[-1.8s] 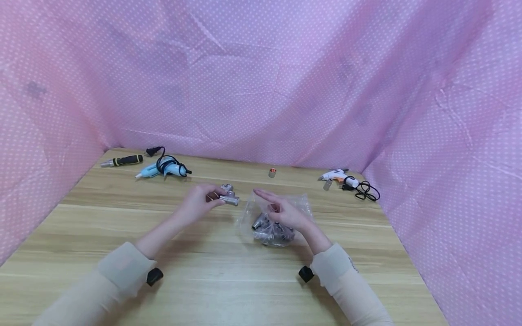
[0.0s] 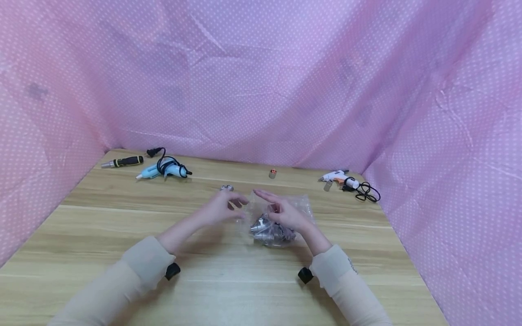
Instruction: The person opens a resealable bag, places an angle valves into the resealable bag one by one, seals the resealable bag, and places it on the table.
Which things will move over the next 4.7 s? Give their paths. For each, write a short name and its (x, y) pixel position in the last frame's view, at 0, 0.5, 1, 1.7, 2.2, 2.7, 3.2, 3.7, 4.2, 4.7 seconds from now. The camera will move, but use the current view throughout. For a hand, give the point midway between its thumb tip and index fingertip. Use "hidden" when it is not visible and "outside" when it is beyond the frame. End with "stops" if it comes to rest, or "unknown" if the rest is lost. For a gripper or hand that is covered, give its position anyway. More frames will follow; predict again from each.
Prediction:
silver metal angle valve: (227, 189) (227, 189) (227, 192) (226, 192) (226, 191) (230, 194) (245, 212) (258, 215) (264, 218) hidden
left hand: (245, 211) (228, 192) (222, 193) (221, 192) (223, 192) (227, 197) (243, 214) (256, 218) (256, 216) (249, 197)

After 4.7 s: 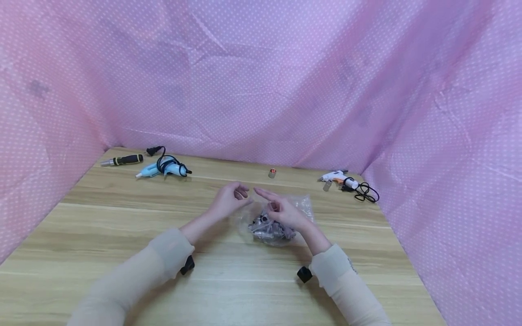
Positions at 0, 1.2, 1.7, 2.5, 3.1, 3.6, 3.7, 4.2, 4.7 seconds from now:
clear resealable plastic bag: (274, 224) (281, 218) (277, 220) (259, 196) stops
left hand: (248, 196) (252, 193) (247, 194) (234, 155) (230, 165) (236, 168) (234, 165) (237, 164) (241, 165)
right hand: (259, 202) (248, 239) (260, 239) (298, 174) (291, 168) (298, 167) (299, 167) (263, 163) (245, 164)

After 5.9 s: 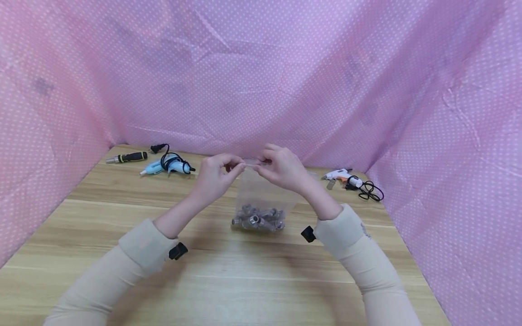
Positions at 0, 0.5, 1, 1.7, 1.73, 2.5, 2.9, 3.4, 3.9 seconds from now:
clear resealable plastic bag: (263, 197) (263, 196) (260, 195) (258, 194) (258, 194) (260, 193) (260, 190) (261, 188) (258, 207)
left hand: (242, 165) (238, 165) (231, 164) (224, 162) (224, 162) (228, 167) (237, 203) (242, 208) (231, 215)
right hand: (255, 167) (268, 169) (279, 171) (294, 171) (294, 171) (301, 169) (299, 161) (294, 161) (286, 178)

